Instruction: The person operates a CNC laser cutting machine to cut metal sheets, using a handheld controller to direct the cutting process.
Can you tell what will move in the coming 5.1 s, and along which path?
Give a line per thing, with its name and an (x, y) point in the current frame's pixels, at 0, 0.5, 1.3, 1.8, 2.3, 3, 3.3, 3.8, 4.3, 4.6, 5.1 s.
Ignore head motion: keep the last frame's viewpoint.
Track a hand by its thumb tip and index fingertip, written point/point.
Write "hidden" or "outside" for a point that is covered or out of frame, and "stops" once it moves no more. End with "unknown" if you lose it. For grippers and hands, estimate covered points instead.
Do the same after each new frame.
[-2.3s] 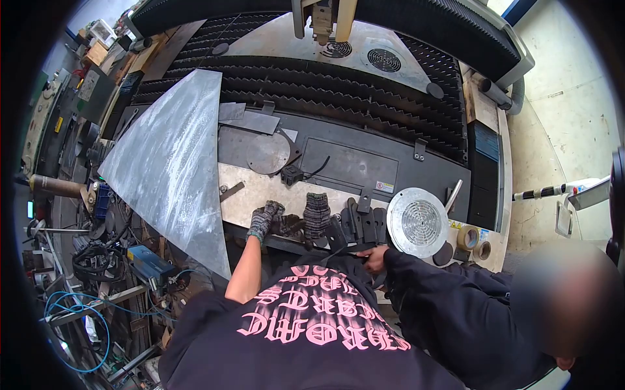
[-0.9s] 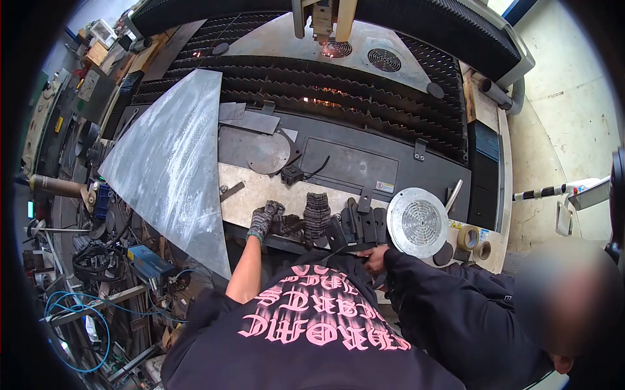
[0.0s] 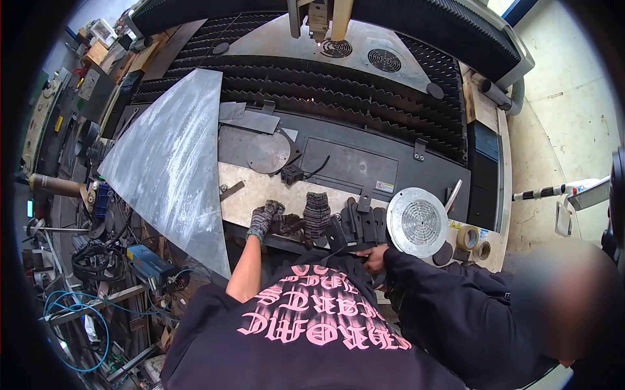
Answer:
right hand: (358, 251)/(366, 264) (358, 251)/(366, 264) (358, 251)/(365, 264) (359, 250)/(365, 262) (359, 251)/(367, 264) (359, 250)/(366, 264) (360, 250)/(365, 263) (360, 250)/(365, 262) (359, 251)/(366, 263) (361, 250)/(361, 264) (368, 259)/(379, 222)

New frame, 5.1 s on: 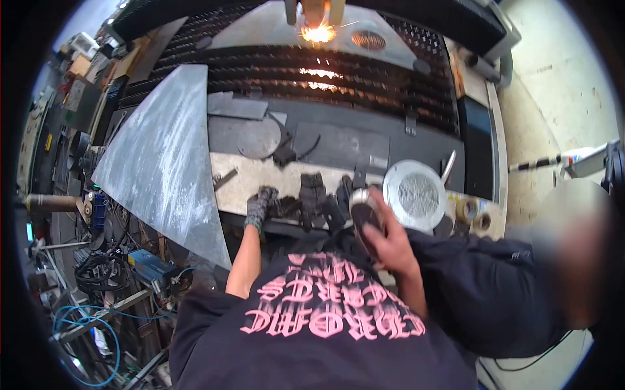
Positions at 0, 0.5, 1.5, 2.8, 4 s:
black handheld keypad controller: (366, 220) (359, 213) (360, 200) stops
right hand: (368, 230)/(375, 191) (363, 220)/(373, 173) (363, 200)/(369, 179) stops

